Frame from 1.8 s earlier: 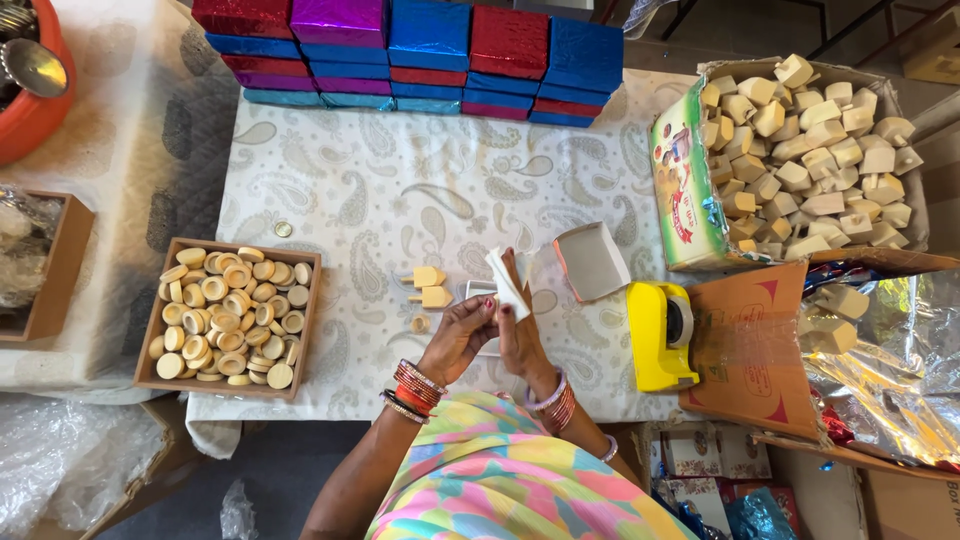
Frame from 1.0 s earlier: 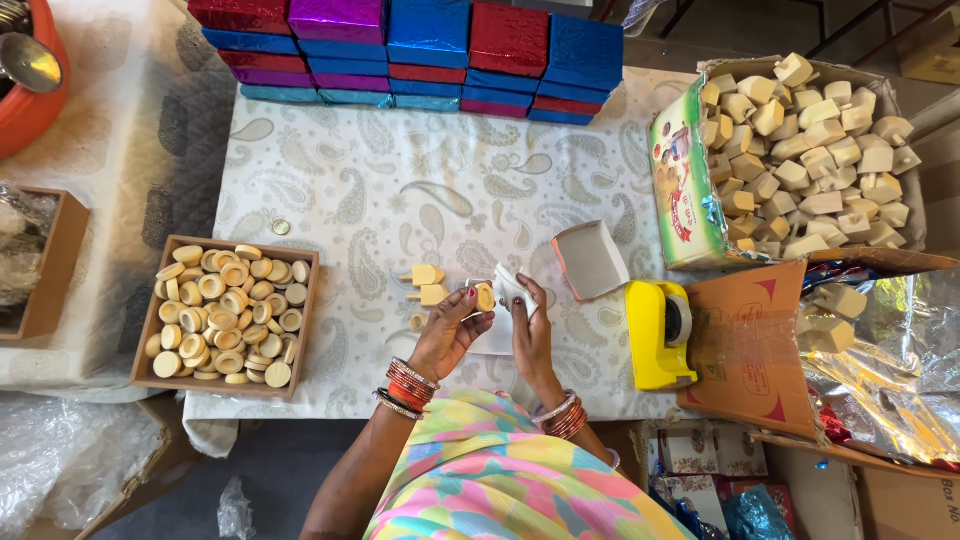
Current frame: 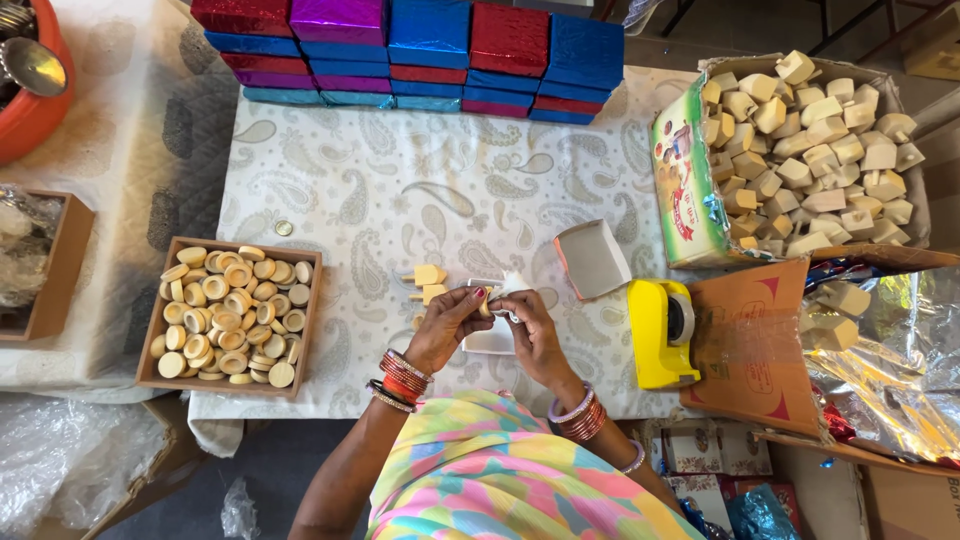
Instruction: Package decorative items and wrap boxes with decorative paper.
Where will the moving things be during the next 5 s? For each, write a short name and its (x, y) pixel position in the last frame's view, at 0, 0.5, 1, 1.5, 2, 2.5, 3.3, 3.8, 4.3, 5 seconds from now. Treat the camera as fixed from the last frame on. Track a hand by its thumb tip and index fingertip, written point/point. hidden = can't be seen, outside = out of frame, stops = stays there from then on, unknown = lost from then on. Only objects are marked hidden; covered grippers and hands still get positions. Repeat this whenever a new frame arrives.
white wiping cloth: (513, 287) (519, 286) (516, 286) (513, 328) (531, 284) (518, 288) (510, 293) (515, 319) (514, 319) (498, 326)
round wooden disc: (487, 301) (482, 306) (489, 313) (490, 306) (485, 312) (489, 303) (482, 313) (486, 302) (486, 305) (479, 320)
left hand: (474, 293)/(486, 296) (468, 293)/(485, 301) (478, 298)/(489, 312) (491, 324)/(492, 292) (473, 296)/(486, 311) (485, 305)/(491, 305) (477, 303)/(485, 307) (484, 318)/(493, 289) (486, 326)/(491, 292) (472, 310)/(478, 314)
right hand: (508, 319)/(493, 306) (514, 307)/(512, 291) (511, 321)/(498, 301) (512, 312)/(502, 306) (523, 319)/(506, 302) (514, 323)/(500, 306) (508, 330)/(489, 315) (503, 323)/(494, 313) (504, 321)/(495, 311) (499, 333)/(486, 318)

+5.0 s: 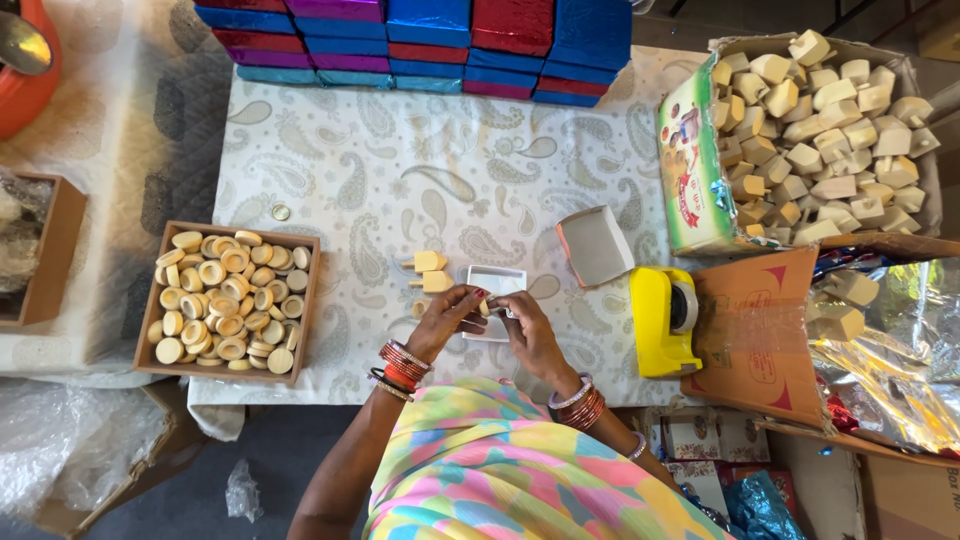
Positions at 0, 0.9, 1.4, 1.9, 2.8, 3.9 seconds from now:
white wiping cloth: (504, 312) (584, 302) stops
round wooden disc: (485, 306) (439, 312) stops
wooden spinning top: (437, 280) (437, 280) (437, 280) (439, 278) (463, 277) (467, 262)
wooden spinning top: (429, 261) (429, 261) (429, 261) (430, 253) (438, 273) (431, 298)
left hand: (477, 296)/(483, 300) (437, 311)/(448, 304) (424, 319)/(417, 305) (432, 293)/(441, 261) (472, 289)/(447, 266) (441, 306)/(427, 285)
right hand: (504, 319)/(492, 304) (567, 322)/(594, 295) (495, 336)/(500, 303) (496, 325)/(489, 300) (475, 295)/(479, 272) (474, 271)/(491, 255)

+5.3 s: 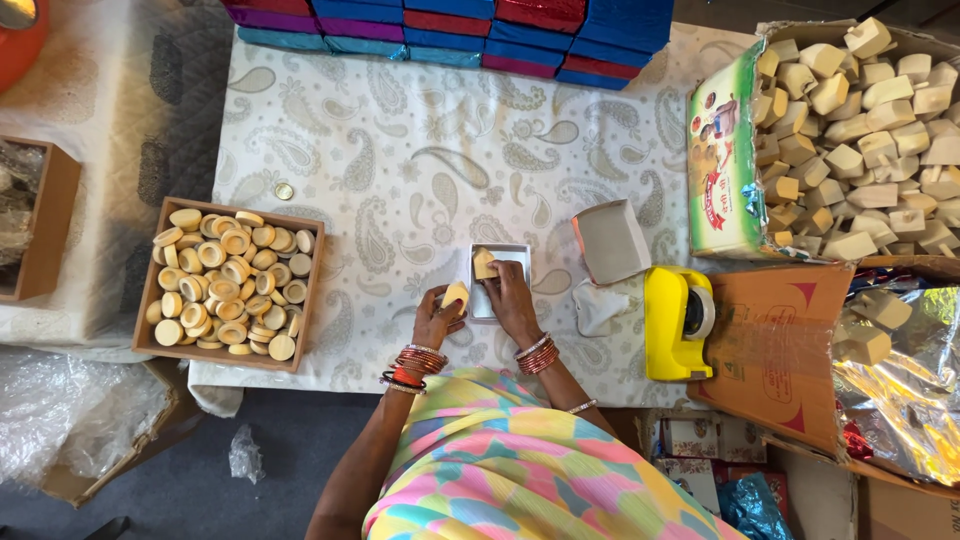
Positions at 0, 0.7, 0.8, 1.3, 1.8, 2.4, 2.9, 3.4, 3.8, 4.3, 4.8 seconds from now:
round wooden disc: (432, 305) (432, 305) (432, 305) (432, 305) hidden hidden hidden hidden hidden (476, 292) (490, 291)
wooden spinning top: (454, 297) (455, 288) (457, 284) (504, 278) (500, 302) (489, 314) (491, 310) stops
left hand: (458, 302)/(452, 288) (460, 300)/(446, 279) (463, 298)/(449, 280) (481, 290)/(483, 283) (450, 301)/(450, 292) (430, 311)/(439, 294) (442, 313)/(446, 295) (437, 323)/(427, 284) (432, 325)/(423, 302) (477, 303)/(466, 280) (520, 290)/(531, 281)
right hand: (484, 282)/(490, 262) (497, 278)/(506, 265) (495, 283)/(502, 269) (500, 299)/(514, 262) (519, 313)/(501, 288) (518, 321)/(497, 296) (501, 312)/(493, 295) (451, 311)/(442, 293) (495, 276)/(496, 250) (552, 282)/(561, 256) (581, 317)/(593, 297)

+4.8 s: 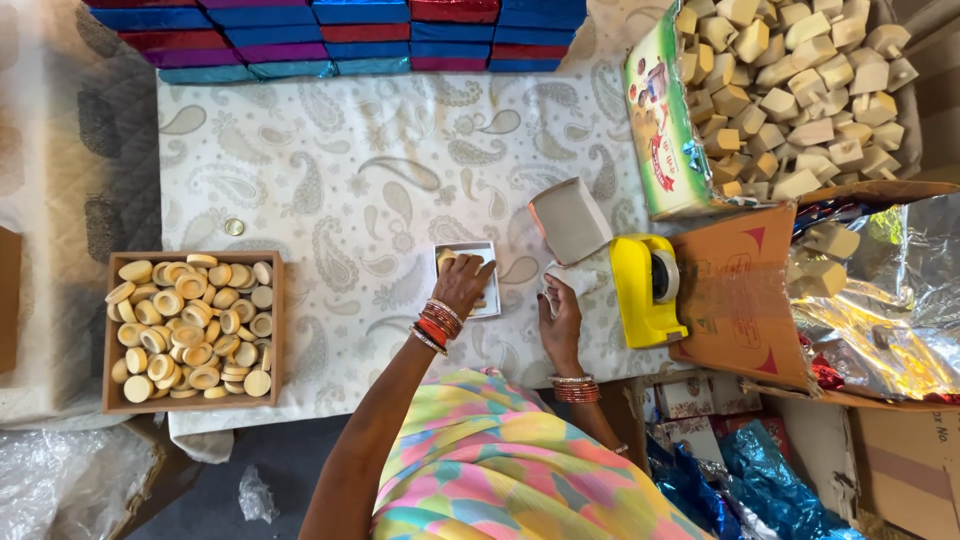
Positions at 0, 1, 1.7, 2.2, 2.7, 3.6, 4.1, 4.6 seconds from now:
round wooden disc: (446, 288) (473, 282) (473, 282) (473, 282) (473, 282) hidden hidden hidden
orange and red printed box lid: (570, 220) (570, 220) (570, 220) (570, 220) (548, 197) (465, 262) (465, 276) (464, 276)
left hand: (477, 282)/(486, 271) (418, 303)/(415, 286) (424, 297)/(419, 280) (431, 288)/(427, 273) (405, 291)/(404, 283) (433, 276)/(429, 268) (436, 296)/(434, 289) (443, 310)/(433, 302)
right hand: (540, 297)/(548, 276) (494, 280)/(471, 263) (502, 273)/(500, 247) (500, 286)/(497, 265) (558, 225)/(559, 223) (502, 264)/(497, 263) (502, 291)/(501, 283) (494, 308)/(500, 293)

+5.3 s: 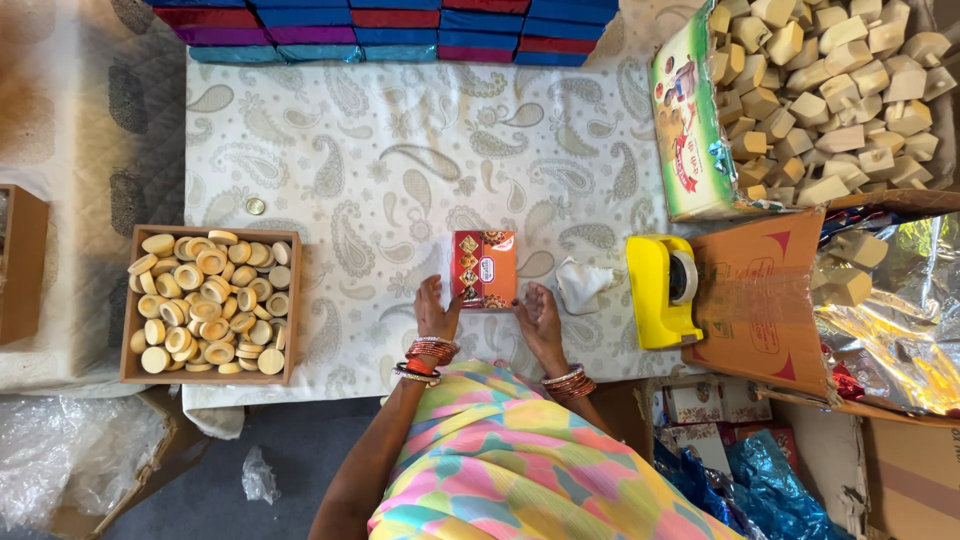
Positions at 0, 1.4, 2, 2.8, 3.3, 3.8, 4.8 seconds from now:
orange and red printed box lid: (485, 270) (501, 244) (500, 237) (502, 233) (536, 248) (822, 360) (822, 360)
red and silver foil sheet: (894, 312) (894, 312) (894, 312) (893, 281) (898, 273) (945, 263) (814, 199)
left hand: (460, 303)/(437, 281) (476, 277)/(448, 235) (478, 263)/(447, 220) (473, 253)/(441, 210) (465, 270)/(440, 221) (644, 255)/(657, 200) (805, 246)/(796, 173)
right hand: (513, 307)/(524, 287) (499, 286)/(528, 242) (614, 297)/(612, 289) (958, 338)/outside outside outside (875, 204)/(868, 190)

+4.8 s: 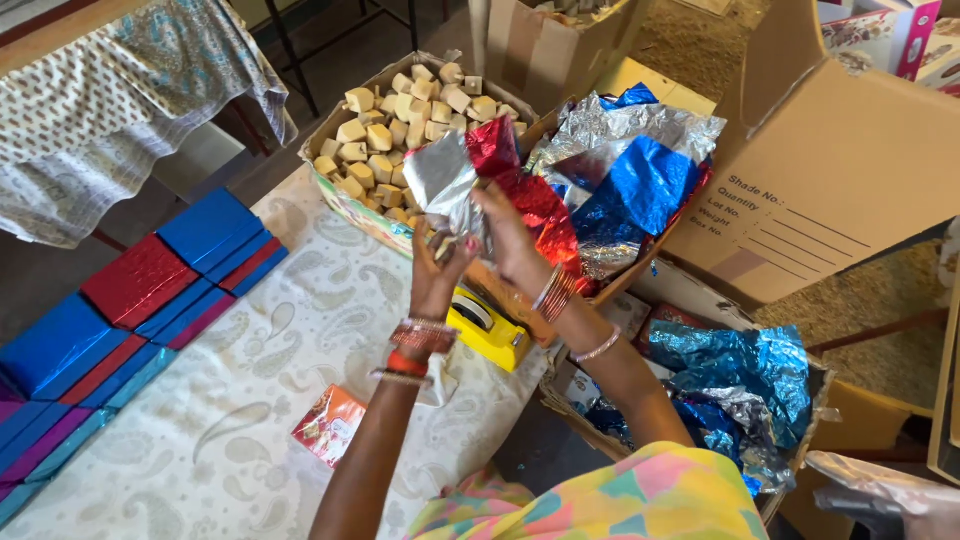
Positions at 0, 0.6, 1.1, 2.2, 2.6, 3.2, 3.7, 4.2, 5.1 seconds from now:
red and silver foil sheet: (487, 192) (415, 235) (364, 322) (367, 336) (376, 322) (378, 378) (383, 429) (415, 382) (407, 378)
blue foil sheet: hidden (372, 284) (410, 369) (379, 389) (403, 384) (430, 464) (398, 487) (373, 404) (354, 425)
handful of wooden spinning tops: (516, 217) (516, 217) (516, 217) (593, 204) (588, 212) stops
left hand: (467, 251)/(427, 217) (362, 256)/(364, 253) (304, 353)/(320, 336) (304, 382)/(312, 386) (344, 373)/(342, 365) (304, 382)/(314, 371) (336, 461)/(323, 458) (386, 434)/(347, 434) (363, 452)/(352, 456)
right hand: (476, 191)/(474, 182) (632, 132)/(638, 107) (546, 224)/(538, 184) (614, 191)/(598, 208) (529, 245)/(520, 231) (445, 372)/(426, 350) (445, 463)/(420, 438) (428, 468)/(405, 443) (438, 431)/(420, 397)

